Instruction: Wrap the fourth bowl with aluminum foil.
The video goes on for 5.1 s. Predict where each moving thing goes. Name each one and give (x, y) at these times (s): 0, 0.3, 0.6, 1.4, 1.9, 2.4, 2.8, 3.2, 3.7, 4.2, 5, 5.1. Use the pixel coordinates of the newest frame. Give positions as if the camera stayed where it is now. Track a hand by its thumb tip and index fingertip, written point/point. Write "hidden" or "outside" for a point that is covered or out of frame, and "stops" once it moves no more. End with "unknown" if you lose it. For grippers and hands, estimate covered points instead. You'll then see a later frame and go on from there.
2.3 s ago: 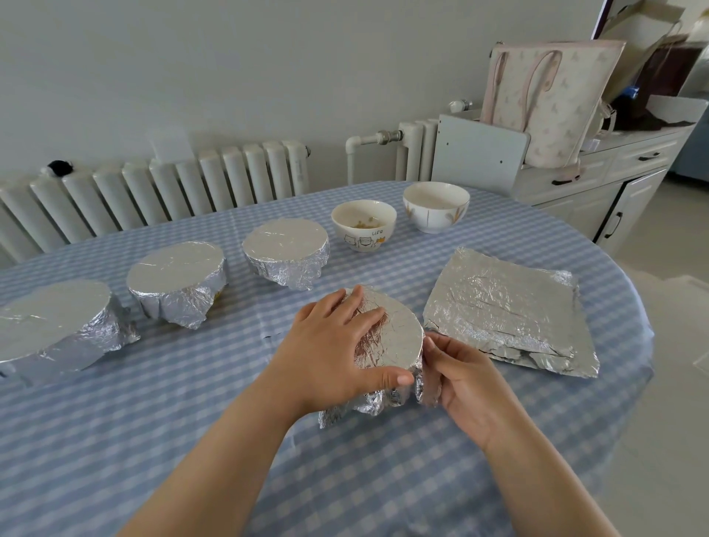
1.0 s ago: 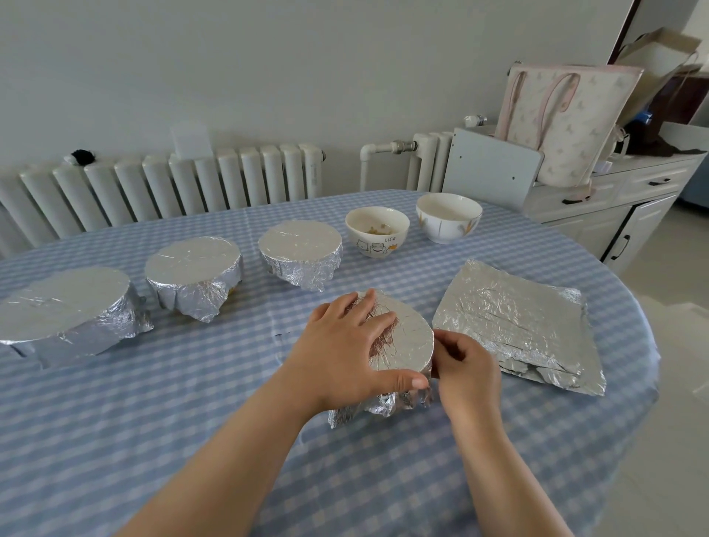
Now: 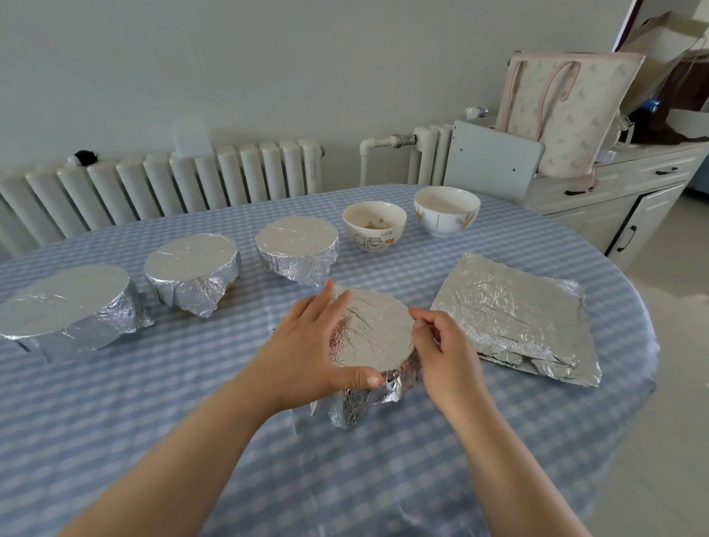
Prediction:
left hand: (384, 381)/(350, 283) (389, 383)/(336, 275) (390, 381)/(339, 278) (388, 380)/(345, 285) (390, 379)/(344, 289) (384, 386)/(326, 285) (380, 389)/(329, 289) (379, 388)/(333, 291) stops
right hand: (415, 319)/(406, 311) (414, 319)/(406, 311) (414, 317)/(407, 318) (412, 319)/(407, 349) (418, 324)/(390, 332) (418, 322)/(404, 323) (415, 332)/(402, 339) (411, 328)/(403, 340) (406, 337)/(401, 327) (437, 324)/(423, 317) (403, 326)/(400, 352) (401, 324)/(400, 357)

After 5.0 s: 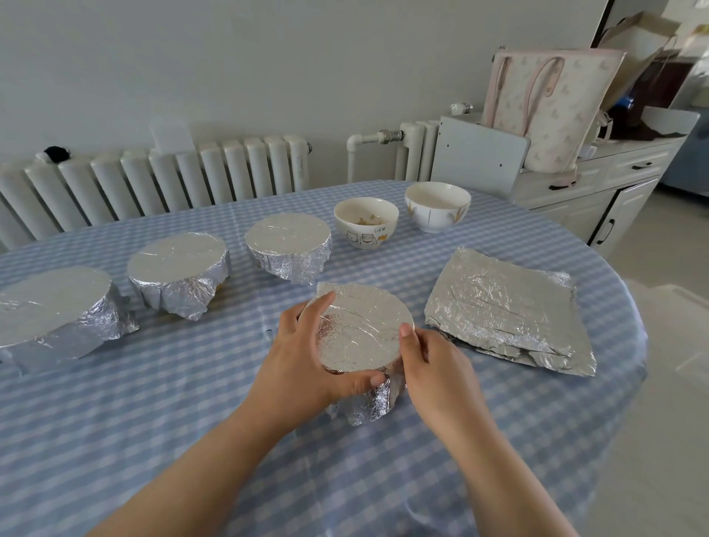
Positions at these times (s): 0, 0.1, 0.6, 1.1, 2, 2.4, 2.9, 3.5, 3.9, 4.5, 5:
left hand: (387, 387)/(335, 288) (387, 387)/(335, 288) (386, 386)/(336, 293) (384, 377)/(330, 292) (375, 383)/(328, 293) (375, 385)/(333, 294) (376, 385)/(332, 290) (387, 386)/(330, 290) (395, 388)/(328, 287) (398, 379)/(326, 296) (385, 368)/(313, 293)
right hand: (404, 322)/(400, 349) (402, 321)/(401, 354) (404, 323)/(380, 348) (402, 321)/(381, 339) (399, 338)/(396, 338) (409, 335)/(405, 346) (414, 330)/(406, 344) (418, 341)/(404, 332) (418, 324)/(400, 328) (409, 326)/(402, 319) (409, 322)/(404, 326)

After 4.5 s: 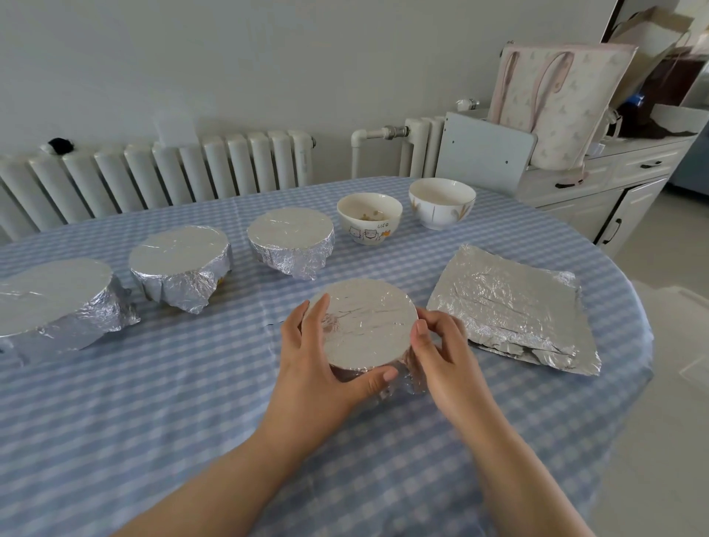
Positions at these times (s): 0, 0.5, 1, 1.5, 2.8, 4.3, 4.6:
foil-covered bowl: (366, 338) (362, 334) (359, 333) (353, 332) (366, 337) stops
left hand: (399, 376)/(328, 291) (386, 364)/(314, 288) (381, 358)/(313, 287) (372, 353)/(309, 284) (349, 317)/(324, 271) (389, 380)/(338, 271) (388, 379)/(336, 269)
right hand: (411, 322)/(404, 315) (411, 319)/(406, 322) (412, 309)/(406, 313) (402, 333)/(404, 311) (413, 324)/(408, 315) (410, 328)/(408, 315) (405, 341)/(406, 317)

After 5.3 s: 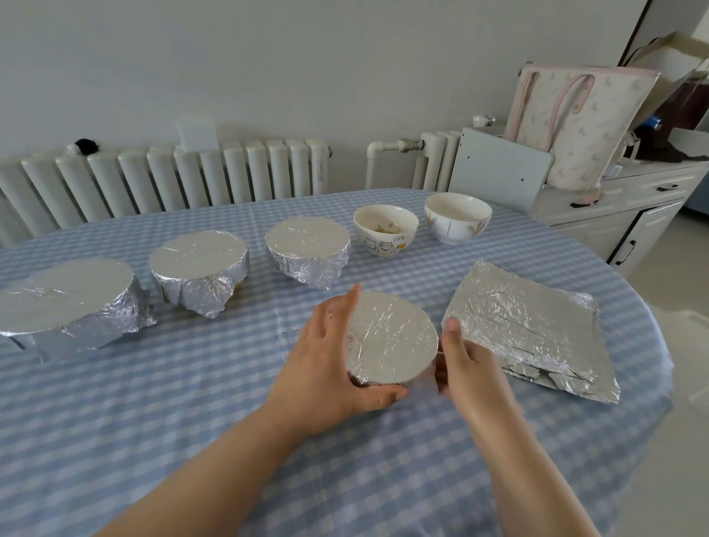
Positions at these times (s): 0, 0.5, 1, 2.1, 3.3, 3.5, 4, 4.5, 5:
left hand: (409, 397)/(356, 281) (421, 395)/(356, 300) (420, 392)/(337, 298) (419, 394)/(349, 299) (388, 371)/(352, 285) (393, 380)/(357, 288) (405, 390)/(346, 293) stops
right hand: (442, 318)/(419, 361) (420, 315)/(416, 357) (421, 362)/(413, 343) (415, 350)/(414, 335) (436, 331)/(430, 317) (409, 355)/(418, 319) (415, 360)/(419, 333) (431, 341)/(421, 353) (432, 340)/(423, 334)

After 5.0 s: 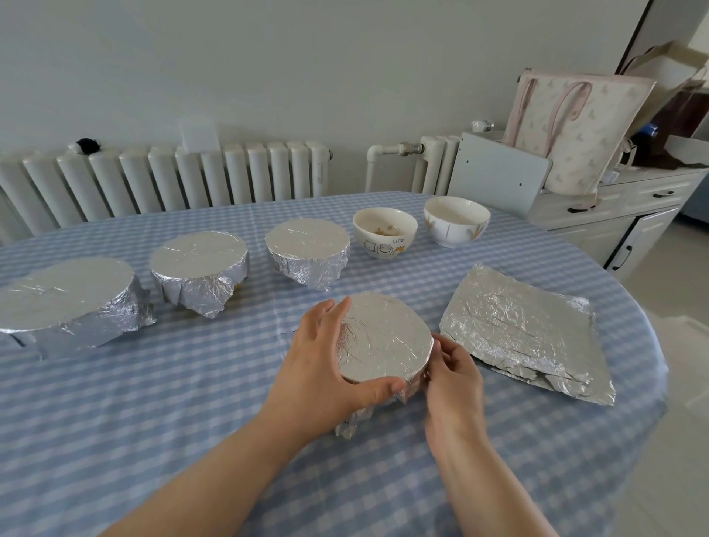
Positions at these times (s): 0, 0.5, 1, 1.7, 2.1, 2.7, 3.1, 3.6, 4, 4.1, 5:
left hand: (403, 389)/(349, 294) (402, 388)/(351, 295) (405, 388)/(354, 297) (405, 386)/(353, 300) (406, 385)/(347, 298) (405, 382)/(338, 292) (408, 380)/(341, 295) (393, 365)/(338, 298) (398, 369)/(342, 301) (396, 370)/(339, 302) (396, 391)/(345, 294)
right hand: (430, 342)/(421, 336) (428, 344)/(422, 342) (422, 349)/(414, 360) (417, 376)/(399, 350) (428, 342)/(399, 374) (441, 351)/(412, 343) (420, 360)/(400, 358) (421, 318)/(415, 302) (425, 307)/(401, 314) (428, 306)/(404, 301) (421, 354)/(420, 354)

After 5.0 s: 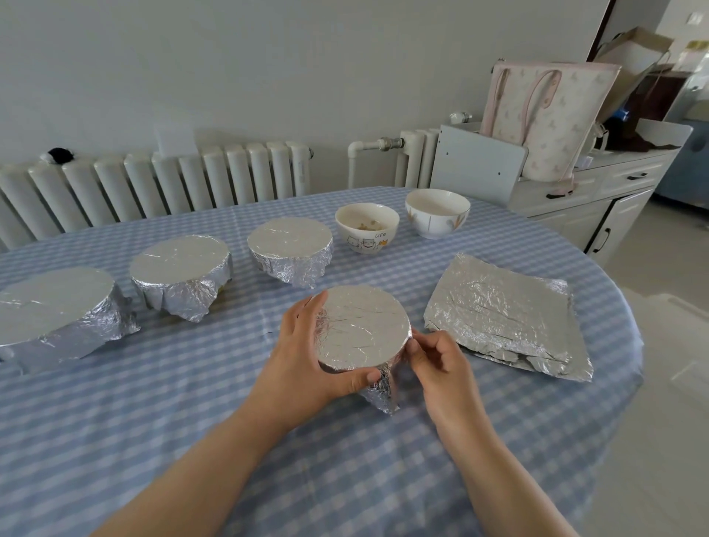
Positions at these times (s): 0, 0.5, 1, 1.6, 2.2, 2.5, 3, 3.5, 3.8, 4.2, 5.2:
foil-covered bowl: (358, 343) (359, 343) (357, 342) (354, 340) (354, 331) (355, 328) stops
left hand: (379, 380)/(328, 289) (382, 379)/(331, 288) (381, 379)/(331, 288) (390, 375)/(328, 289) (386, 369)/(306, 292) (374, 373)/(301, 280) (381, 373)/(325, 283) (381, 373)/(325, 284) (381, 373)/(327, 284) (382, 373)/(327, 284) (392, 366)/(327, 292)
right hand: (405, 344)/(404, 343) (408, 326)/(408, 340) (410, 331)/(419, 323) (390, 344)/(396, 329) (392, 337)/(396, 310) (400, 334)/(401, 317) (405, 330)/(395, 316) (408, 327)/(403, 313) (405, 326)/(398, 329) (409, 338)/(405, 329) (406, 342)/(383, 326)

